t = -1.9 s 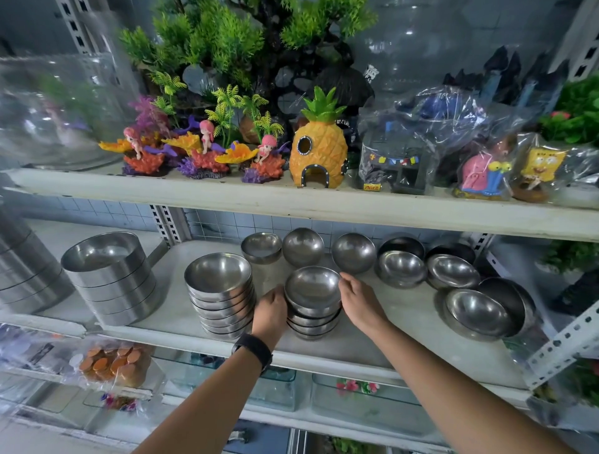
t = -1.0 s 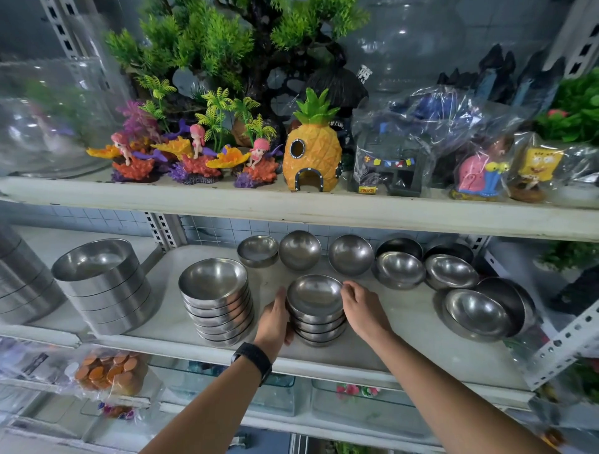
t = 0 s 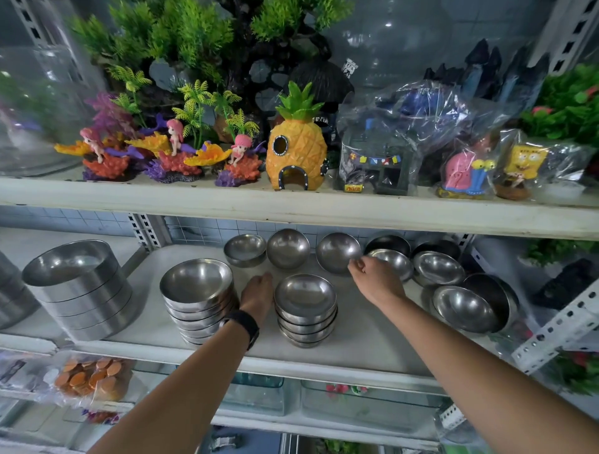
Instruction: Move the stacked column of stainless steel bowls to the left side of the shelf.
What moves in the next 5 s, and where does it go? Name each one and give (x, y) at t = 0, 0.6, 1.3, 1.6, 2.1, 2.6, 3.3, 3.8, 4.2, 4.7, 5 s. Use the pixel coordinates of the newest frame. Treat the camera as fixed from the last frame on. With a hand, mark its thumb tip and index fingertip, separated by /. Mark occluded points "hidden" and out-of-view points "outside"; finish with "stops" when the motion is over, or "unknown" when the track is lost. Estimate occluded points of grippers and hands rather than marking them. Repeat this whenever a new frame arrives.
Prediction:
small stainless steel bowl: (287, 248) (287, 248) (287, 248) (287, 248) (287, 247) (287, 249) (282, 246) (298, 245) (306, 272) (301, 300) (304, 306)
small stainless steel bowl: (338, 252) (338, 252) (338, 252) (337, 251) (335, 252) (329, 257) (331, 251) (349, 245) (358, 248) (316, 275) (303, 278)
left hand: (268, 272)/(272, 284) (290, 249)/(283, 245) (277, 257)/(266, 247) (272, 260)/(266, 256) (287, 263)/(279, 263) (274, 265)/(271, 267) (265, 254)/(262, 260) (273, 249)/(274, 250) (275, 263)/(281, 268) (275, 277)/(277, 282) (271, 281)/(280, 294)
right hand: (353, 261)/(362, 279) (349, 246)/(361, 251) (348, 243)/(363, 242) (346, 241)/(360, 242) (351, 241)/(360, 239) (347, 254)/(357, 248) (354, 239)/(356, 241) (371, 244)/(368, 247) (384, 247)/(382, 249) (344, 266)/(338, 268) (333, 264)/(327, 270)

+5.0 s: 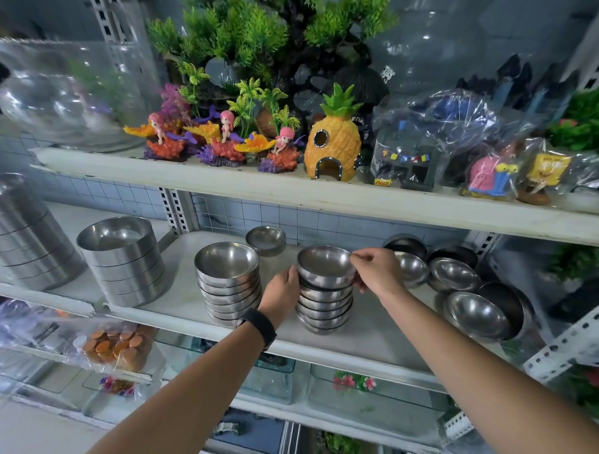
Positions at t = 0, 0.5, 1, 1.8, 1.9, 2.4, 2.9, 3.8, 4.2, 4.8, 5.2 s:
small stainless steel bowl: (475, 315) (475, 315) (475, 315) (475, 315) (475, 315) (475, 315) (475, 315) (475, 315) (478, 314) (447, 301) (434, 280)
small stainless steel bowl: (508, 304) (508, 304) (508, 304) (508, 304) (508, 304) (508, 304) (508, 304) (508, 304) (498, 295) (469, 320) (438, 324)
left hand: (294, 267)/(301, 281) (292, 249)/(301, 270) (295, 257)/(306, 264) (308, 248)/(296, 242) (315, 249)/(307, 237) (424, 282)/(413, 280) (447, 313)/(426, 320) (460, 303)/(442, 297) (457, 303)/(441, 296) (422, 288)/(423, 285) (407, 267)/(408, 267)
right hand: (353, 257)/(348, 262) (349, 259)/(347, 261) (346, 254)/(333, 263) (346, 248)/(344, 264) (357, 247)/(357, 259) (445, 296)/(457, 298) (491, 325)/(507, 336) (514, 293)/(535, 299) (515, 295)/(524, 284) (484, 288)/(489, 301) (467, 309)/(459, 330)

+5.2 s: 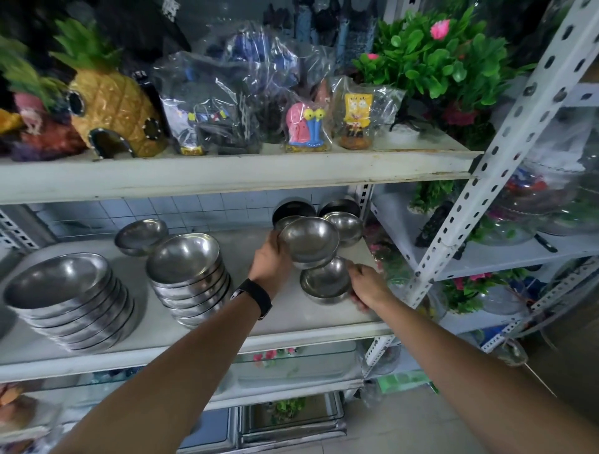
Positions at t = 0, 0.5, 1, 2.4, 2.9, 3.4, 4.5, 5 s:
small stainless steel bowl: (308, 242) (301, 250) (305, 266) (315, 294) (316, 295) (316, 300) stops
small stainless steel bowl: (327, 280) (303, 295) (306, 306) (316, 318) stops
left hand: (284, 234)/(288, 233) (274, 240)/(278, 244) (278, 256)/(284, 259) (285, 277)/(288, 276) (286, 277)/(288, 280) (299, 228)/(290, 240) (285, 231)/(269, 248) (286, 235)/(274, 255)
right hand: (347, 259)/(346, 280) (326, 270)/(326, 298) (328, 279)/(326, 302) (346, 279)/(348, 303) (346, 282)/(343, 300) (347, 223)/(362, 236) (352, 224)/(369, 245) (352, 229)/(363, 244)

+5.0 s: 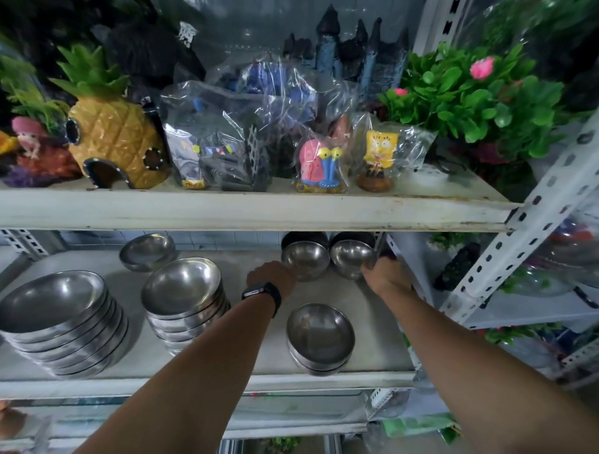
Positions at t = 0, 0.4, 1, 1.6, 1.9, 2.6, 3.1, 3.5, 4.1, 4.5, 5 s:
small stainless steel bowl: (305, 259) (305, 259) (301, 262) (311, 269) (319, 289) (322, 328) (326, 339) (321, 352) stops
small stainless steel bowl: (353, 257) (353, 258) (355, 261) (368, 258) (371, 260) (364, 275) (333, 294) (321, 316) (324, 320) stops
left hand: (294, 263)/(280, 283) (295, 266)/(283, 270) (281, 262)/(281, 265) (288, 263)/(290, 267) (287, 279)/(294, 282) (288, 304)/(292, 306) (292, 308)/(293, 314) (272, 311)/(277, 313) (268, 311)/(276, 302) (276, 298)/(281, 300) (284, 300)/(287, 325)
right hand: (365, 262)/(375, 279) (361, 269)/(378, 266) (373, 268)/(370, 262) (390, 266)/(380, 267) (400, 266)/(389, 265) (398, 279)/(382, 266) (368, 288)/(359, 271) (354, 302)/(345, 287) (357, 306)/(349, 294) (355, 305)/(349, 299) (358, 311)/(356, 325)

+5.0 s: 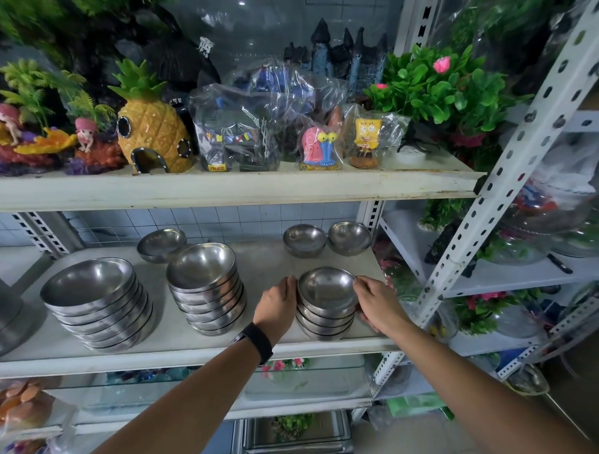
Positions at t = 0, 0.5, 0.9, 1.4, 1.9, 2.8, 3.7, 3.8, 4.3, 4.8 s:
small stainless steel bowl: (304, 241) (304, 241) (304, 241) (304, 241) (304, 241) (305, 240) (297, 253) (295, 253) (290, 241) (304, 231)
small stainless steel bowl: (348, 238) (348, 238) (348, 238) (348, 238) (348, 238) (349, 232) (346, 223) (347, 222) (338, 246) (333, 277)
left hand: (291, 276)/(295, 298) (290, 280)/(294, 297) (295, 250)/(296, 261) (314, 230)/(302, 245) (302, 235)/(289, 251) (298, 242)/(288, 249) (282, 254)/(279, 263) (280, 252)/(277, 260) (271, 239)/(276, 254) (279, 228)/(284, 238)
right hand: (357, 282)/(356, 296) (355, 282)/(356, 300) (354, 248)/(359, 261) (339, 234)/(350, 237) (348, 230)/(363, 238) (365, 239)/(373, 255) (370, 225)/(363, 225) (373, 226)/(365, 224) (367, 241)/(352, 238) (359, 264)/(348, 263)

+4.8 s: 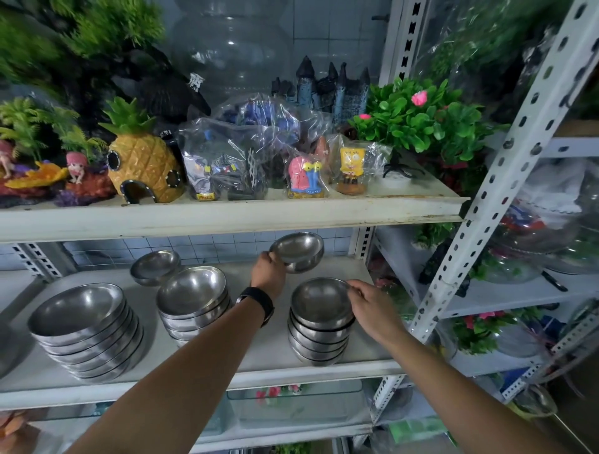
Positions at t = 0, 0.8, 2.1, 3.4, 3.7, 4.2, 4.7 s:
small stainless steel bowl: (297, 253) (320, 274) (324, 295) stops
small stainless steel bowl: (323, 302) (323, 311) (323, 324) stops
left hand: (272, 250)/(277, 260) (288, 264)/(291, 280) (293, 283)/(296, 292) (303, 294)/(308, 288) (304, 294)/(309, 288) (306, 291)/(313, 289) (305, 288)/(313, 287)
right hand: (351, 286)/(340, 285) (356, 291)/(344, 301) (356, 284)/(348, 295) (355, 283)/(348, 281) (350, 284)/(335, 289) stops

